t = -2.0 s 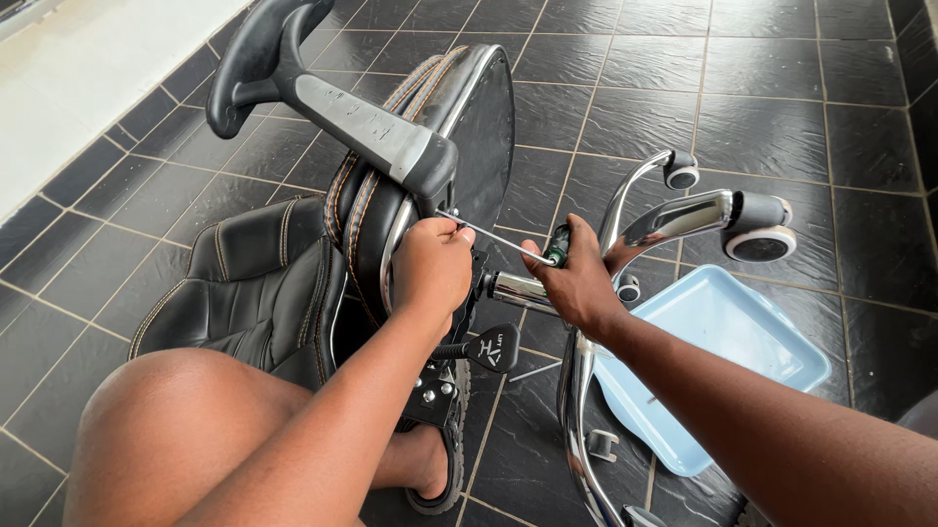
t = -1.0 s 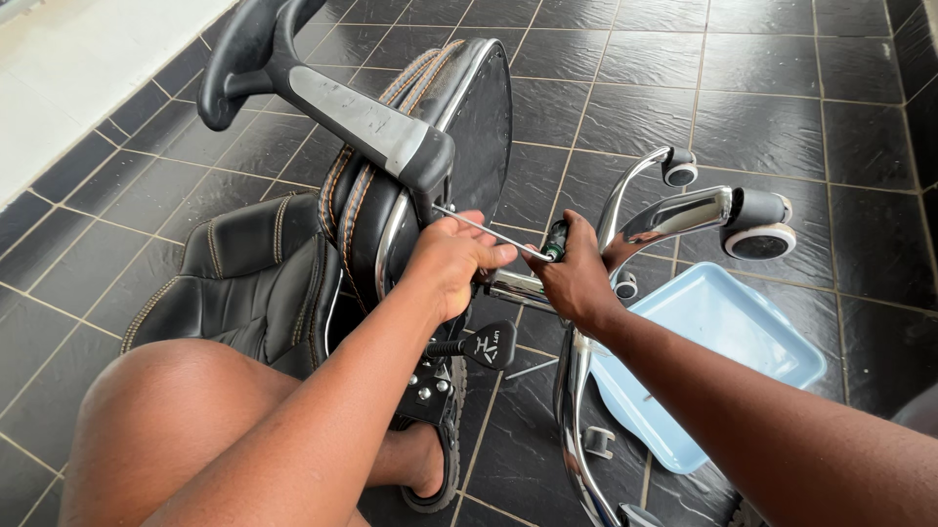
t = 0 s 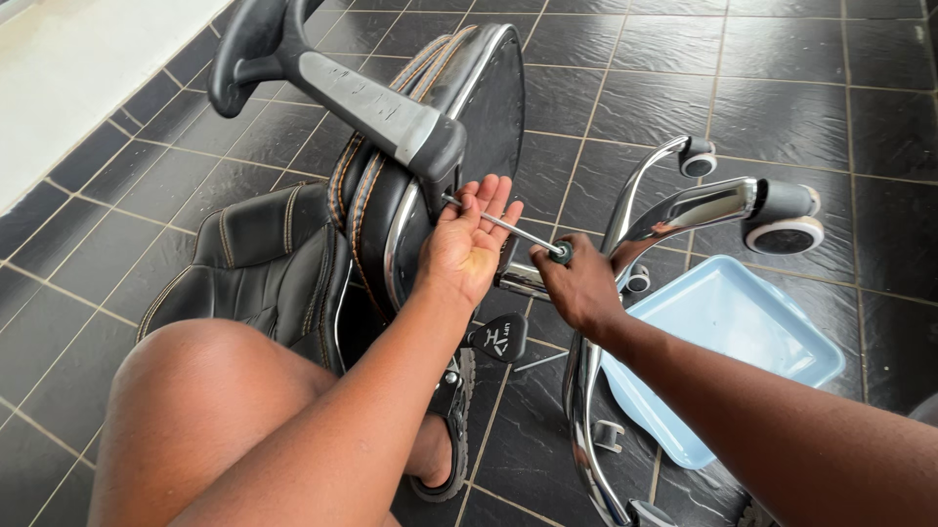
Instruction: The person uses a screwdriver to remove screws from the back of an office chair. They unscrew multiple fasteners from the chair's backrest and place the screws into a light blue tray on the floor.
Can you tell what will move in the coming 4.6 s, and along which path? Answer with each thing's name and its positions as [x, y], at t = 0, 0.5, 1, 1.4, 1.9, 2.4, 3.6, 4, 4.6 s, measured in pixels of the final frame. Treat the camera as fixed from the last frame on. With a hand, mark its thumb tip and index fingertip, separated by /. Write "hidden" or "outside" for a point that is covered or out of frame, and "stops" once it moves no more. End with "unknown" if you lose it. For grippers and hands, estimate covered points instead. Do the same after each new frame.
L-shaped screwdriver with green and black handle: [560, 252] [553, 265] [556, 259] [550, 263] [548, 260] [549, 240] [554, 229] [539, 228] [539, 240]
right hand: [536, 249]/[563, 252] [542, 252]/[543, 292] [559, 240]/[540, 310] [560, 212]/[528, 310] [522, 354]/[570, 231] [546, 307]/[510, 297] [552, 328]/[527, 300] [548, 336]/[543, 320] [542, 298]/[537, 281]

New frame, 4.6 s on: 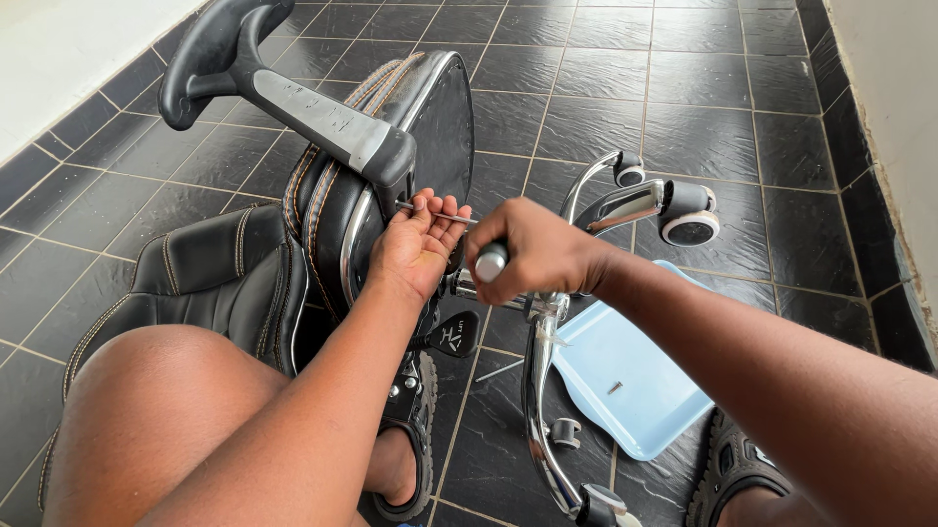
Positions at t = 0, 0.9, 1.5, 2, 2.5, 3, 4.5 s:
L-shaped screwdriver with green and black handle: [488, 249] [486, 259] [486, 250] [489, 260] [493, 252] [517, 215] [514, 229]
left hand: [422, 198]/[428, 197] [418, 198]/[433, 190] [407, 195]/[426, 191] [402, 194]/[431, 192] [408, 196]/[426, 187] [399, 195]/[425, 190] [406, 201]/[408, 203]
right hand: [489, 301]/[485, 285] [490, 315]/[486, 290] [482, 302]/[482, 280] [495, 318]/[499, 297] [489, 304]/[490, 283] [502, 152]/[500, 177] [527, 155]/[531, 177]

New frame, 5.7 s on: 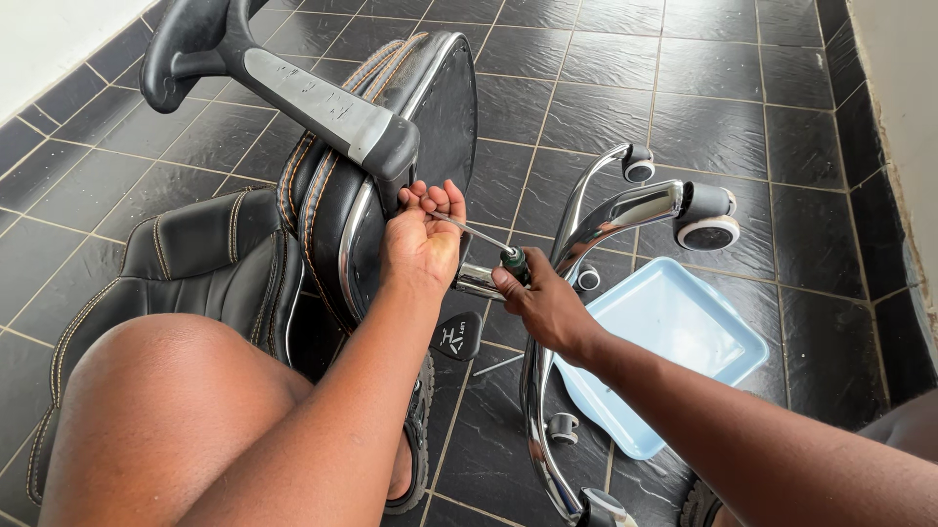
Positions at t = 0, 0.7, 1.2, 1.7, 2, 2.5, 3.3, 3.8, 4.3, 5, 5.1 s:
L-shaped screwdriver with green and black handle: [511, 259] [511, 259] [505, 259] [497, 262] [495, 264] [496, 246] [468, 222] [510, 228] [518, 235] [504, 255] [504, 254]
right hand: [496, 269]/[507, 273] [491, 267]/[508, 313] [484, 261]/[497, 310] [462, 369]/[459, 279] [462, 379]/[467, 290] [462, 365]/[457, 311] [451, 222]/[464, 236] [523, 131]/[509, 171] [556, 151]/[534, 172] [503, 192]/[540, 193] [496, 197]/[536, 197]

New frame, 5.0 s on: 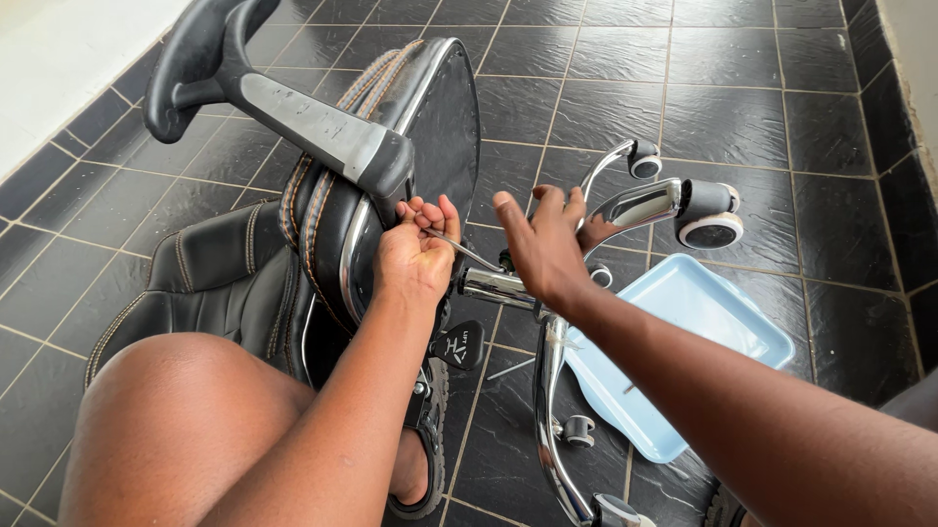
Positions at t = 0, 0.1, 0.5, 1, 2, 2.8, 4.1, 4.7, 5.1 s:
L-shaped screwdriver with green and black handle: [507, 261] [507, 260] [503, 269] [512, 267] [512, 270] [501, 286] [468, 282] [463, 257] [490, 210]
left hand: [409, 206]/[408, 204] [405, 205]/[407, 203] [404, 208]/[407, 208] [408, 200]/[412, 203] [435, 183]/[431, 199] [456, 201]/[430, 208] [443, 204]/[422, 213] stops
right hand: [502, 199]/[542, 197] [494, 205]/[537, 201] [510, 232]/[508, 248] [503, 268]/[503, 303] [494, 272]/[499, 305] [469, 307]/[502, 312] [425, 346]/[475, 306] [431, 266]/[493, 261] [465, 187]/[519, 193]

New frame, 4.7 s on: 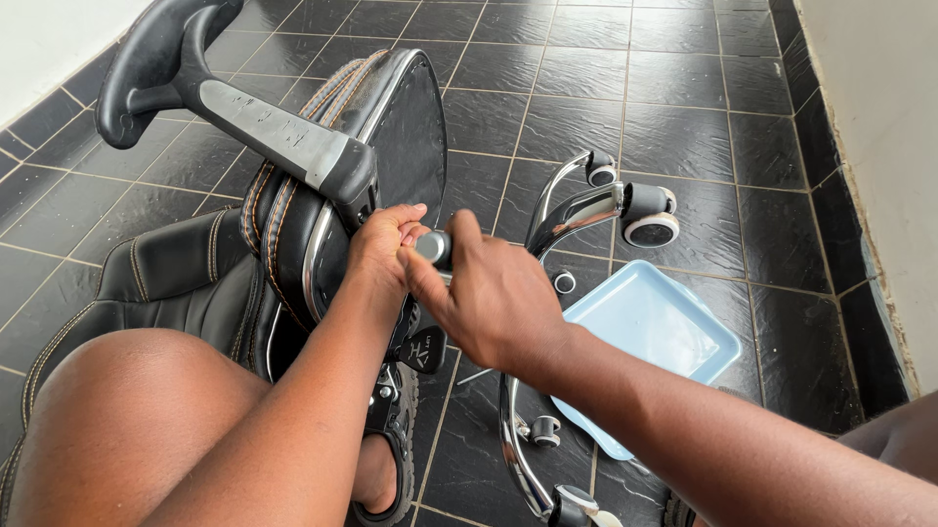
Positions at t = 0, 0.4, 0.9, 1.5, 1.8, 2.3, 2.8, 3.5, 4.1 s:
L-shaped screwdriver with green and black handle: [437, 256] [463, 212] [470, 226] [459, 257] [477, 270] [468, 286] [464, 287] [441, 277] [444, 265]
left hand: [420, 206]/[399, 215] [419, 212]/[397, 217] [417, 213]/[393, 217] [420, 215]/[396, 215] [420, 214]/[399, 218] [418, 213]/[402, 214] [417, 210]/[399, 214] [414, 212]/[388, 220] [417, 210]/[386, 231]
right hand: [404, 260]/[463, 256] [436, 187]/[488, 195] [464, 201]/[522, 139] [459, 235]/[481, 248] [460, 281]/[481, 261] [447, 288]/[459, 312] [444, 274]/[461, 318] [375, 325]/[438, 284] [347, 333]/[400, 288]

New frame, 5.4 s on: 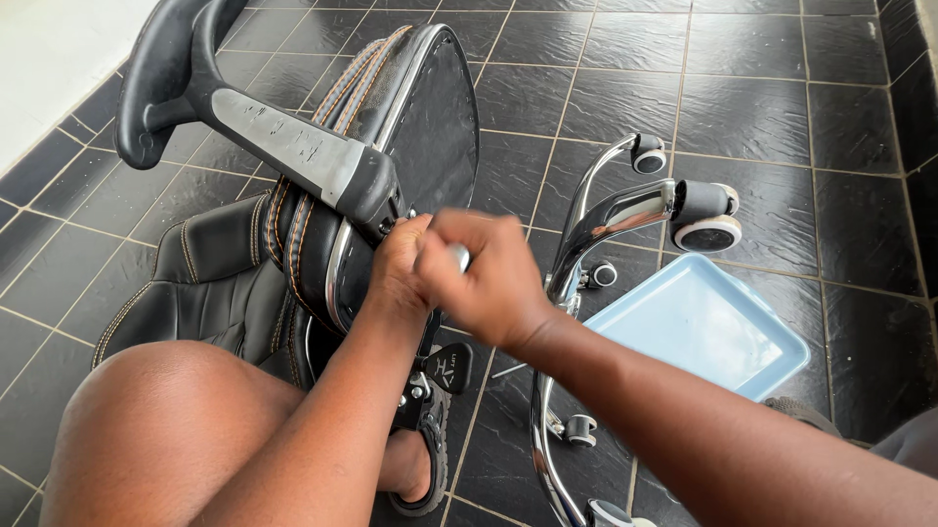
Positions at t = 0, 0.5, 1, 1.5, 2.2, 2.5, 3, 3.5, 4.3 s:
L-shaped screwdriver with green and black handle: [454, 261] [506, 257] [509, 259] [510, 257] [511, 253] [522, 248] [528, 231] stops
left hand: [436, 222]/[421, 233] [451, 228]/[421, 229] [453, 229]/[420, 234] [452, 231]/[418, 235] [450, 217]/[427, 224] [434, 213]/[439, 212] [451, 210]/[440, 205] [440, 217]/[412, 198] [458, 224]/[407, 202]
right hand: [426, 244]/[445, 259] [516, 154]/[506, 189] [529, 153]/[518, 181] [531, 151]/[524, 176] [533, 152]/[521, 177] [544, 146]/[529, 174] [547, 120]/[532, 162] stops

